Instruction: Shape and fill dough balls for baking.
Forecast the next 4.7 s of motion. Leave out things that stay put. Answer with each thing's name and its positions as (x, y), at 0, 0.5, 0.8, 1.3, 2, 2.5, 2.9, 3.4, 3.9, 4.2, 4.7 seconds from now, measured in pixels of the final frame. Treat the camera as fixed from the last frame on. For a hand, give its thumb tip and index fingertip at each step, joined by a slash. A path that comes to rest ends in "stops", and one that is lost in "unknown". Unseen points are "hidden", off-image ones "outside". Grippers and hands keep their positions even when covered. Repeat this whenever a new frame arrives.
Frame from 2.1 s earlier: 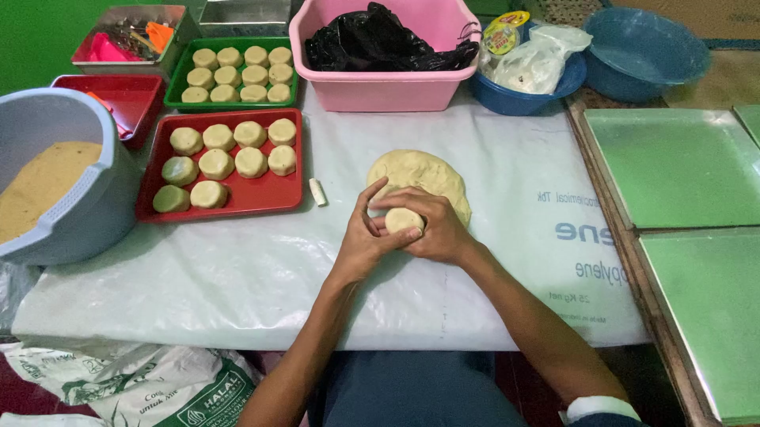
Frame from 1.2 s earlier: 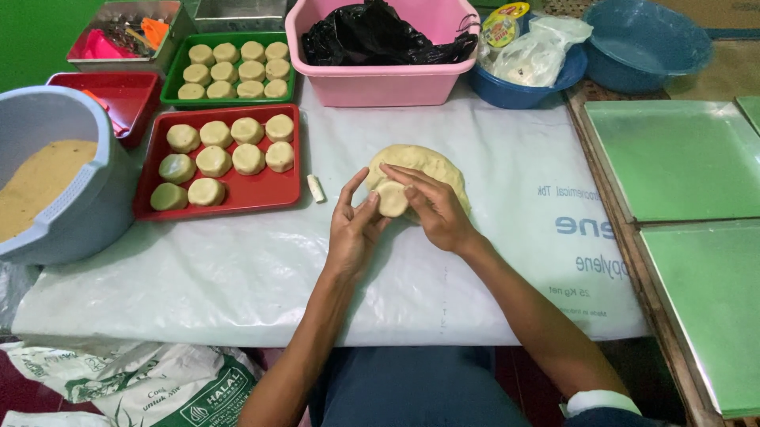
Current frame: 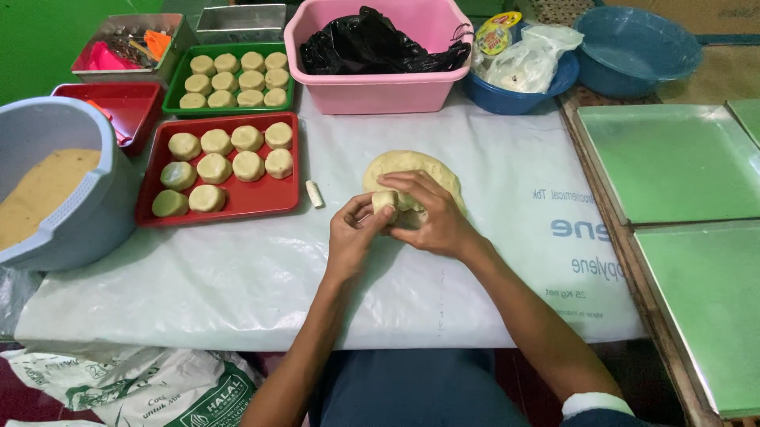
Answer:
round shaped dough puck: (385, 204) (382, 197) (372, 204) (380, 213) (392, 220) (395, 225) (396, 224) (393, 226) (394, 224) (401, 222) (401, 224)
left hand: (390, 210)/(381, 195) (364, 190)/(385, 191) (379, 199)/(388, 198) (374, 200)/(385, 205) (406, 232)/(391, 197) (408, 233)/(388, 194) (392, 217)/(382, 196) (402, 225)/(379, 192) (398, 230)/(370, 187) (403, 231)/(379, 188) (393, 223)/(378, 188)
right hand: (384, 226)/(378, 183) (379, 227)/(382, 164) (374, 227)/(368, 180) (379, 227)/(370, 193) (375, 236)/(371, 198) (378, 238)/(370, 203) (372, 245)/(377, 214) (371, 239)/(373, 217) (379, 241)/(369, 197) (377, 233)/(382, 213) (374, 239)/(381, 215)

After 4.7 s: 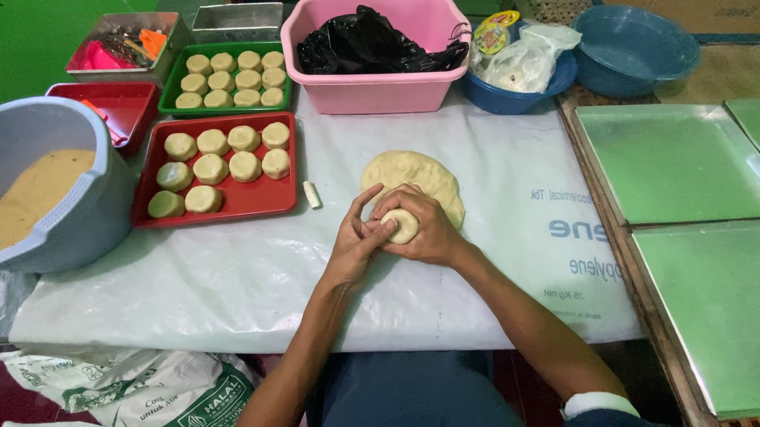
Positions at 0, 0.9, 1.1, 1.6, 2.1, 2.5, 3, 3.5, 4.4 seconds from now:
round shaped dough puck: (399, 225) (391, 212) (384, 207) (385, 202) (381, 231) (382, 215) (388, 217) (387, 218) (189, 143)
left hand: (391, 224)/(376, 190) (369, 211)/(363, 188) (344, 199)/(358, 181) (351, 203)/(345, 189) (381, 211)/(382, 194) (379, 209)/(385, 200) (401, 220)/(383, 187) (405, 213)/(382, 180) (343, 229)/(337, 213)
right hand: (372, 241)/(379, 217) (391, 196)/(376, 189) (379, 225)/(379, 175) (383, 212)/(382, 192) (380, 244)/(366, 207) (386, 225)/(376, 199) (376, 238)/(370, 195) (367, 236)/(374, 211) (259, 170)/(249, 147)

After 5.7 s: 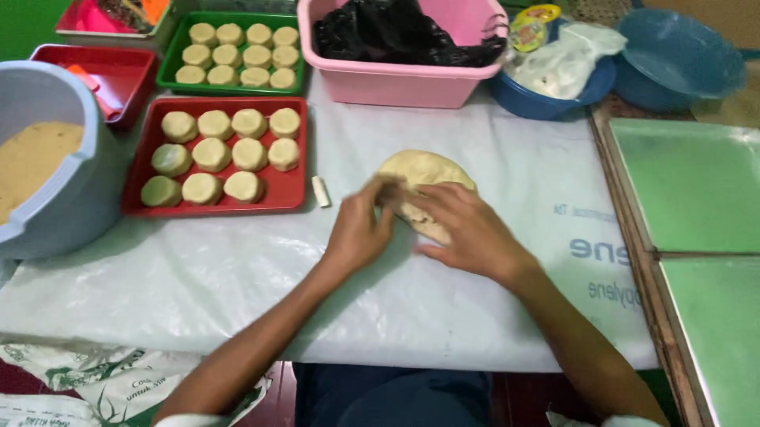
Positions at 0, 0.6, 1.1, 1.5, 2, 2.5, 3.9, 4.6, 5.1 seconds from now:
small lump of dough: hidden hidden hidden hidden (460, 206) (465, 204) (446, 209) (481, 211) (497, 225)
left hand: (389, 209)/(401, 186) (458, 252)/(428, 183) (447, 234)/(430, 183) (436, 227)/(437, 211) (444, 231)/(435, 203) (433, 225)/(434, 211) (433, 225)/(422, 206) (432, 227)/(427, 210) (434, 228)/(430, 209)
right hand: (420, 250)/(411, 204) (446, 206)/(433, 191) (451, 216)/(438, 202) (431, 225)/(426, 200) (449, 205)/(445, 190) (436, 223)/(452, 185) (443, 211)/(439, 208) (489, 187)/(473, 166) (510, 175)/(497, 224)

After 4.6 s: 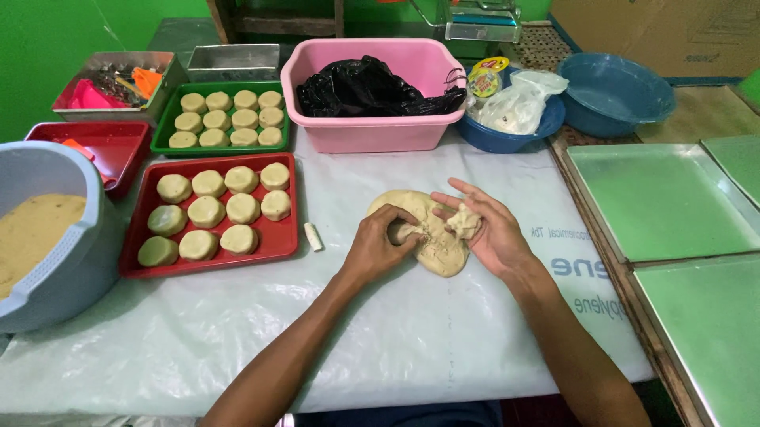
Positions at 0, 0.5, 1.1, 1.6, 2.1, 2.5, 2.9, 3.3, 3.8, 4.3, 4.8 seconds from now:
small lump of dough: (463, 222) (479, 233) (386, 225) (342, 211) (360, 213) (355, 206) (375, 218) (374, 230) (377, 231) (449, 219) (480, 209)
left hand: (419, 241)/(413, 226) (421, 242)/(416, 224) (389, 198)/(396, 180) (356, 189)/(362, 213) (381, 201)/(378, 216) (369, 189)/(373, 190) (398, 209)/(399, 199) (380, 200)/(388, 229) (379, 192)/(380, 232) (369, 193)/(403, 192) (369, 200)/(405, 205)
right hand: (467, 198)/(451, 181) (485, 185)/(479, 232) (379, 244)/(374, 216) (399, 261)/(395, 229) (409, 228)/(403, 221) (427, 202)/(420, 188) (397, 226)/(395, 194) (407, 226)/(402, 196) (390, 249)/(388, 210) (431, 202)/(417, 186) (474, 179)/(463, 220)

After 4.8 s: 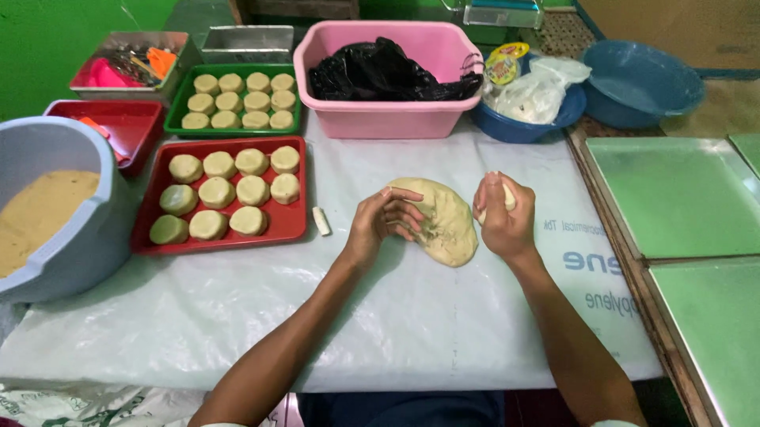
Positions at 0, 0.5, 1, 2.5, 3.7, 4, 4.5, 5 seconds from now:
small lump of dough: (498, 200) (417, 220) (412, 225) (382, 228) (387, 225) (382, 228) (415, 223) (479, 199)
left hand: (385, 188)/(421, 194) (398, 190)/(409, 172) (418, 198)/(428, 222) (386, 197)/(391, 228) (389, 203)/(398, 225) (386, 188)/(383, 232) (373, 177)/(425, 195) (375, 183)/(422, 190)
right hand: (493, 170)/(480, 211) (425, 214)/(406, 190) (411, 210)/(403, 182) (453, 221)/(443, 213) (447, 214)/(440, 207) (446, 218)/(442, 210) (399, 250)/(404, 197) (465, 190)/(454, 173)

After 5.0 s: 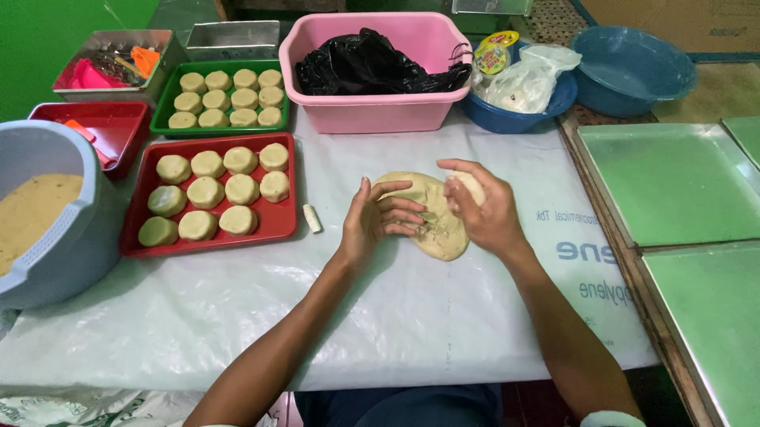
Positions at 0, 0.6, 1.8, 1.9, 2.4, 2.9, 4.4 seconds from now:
small lump of dough: (467, 190) (469, 191) (374, 214) (376, 214) (409, 216) (413, 115) (363, 188)
left hand: (361, 177)/(410, 183) (390, 191)/(414, 190) (380, 180)/(383, 231) (391, 183)/(389, 230) (356, 181)/(416, 180) (356, 150)/(402, 155) (376, 170)/(381, 167)
right hand: (452, 182)/(441, 164) (454, 184)/(447, 197) (427, 196)/(428, 169) (423, 200)/(422, 175) (392, 218)/(388, 186) (379, 97)/(395, 140) (397, 215)/(396, 204)

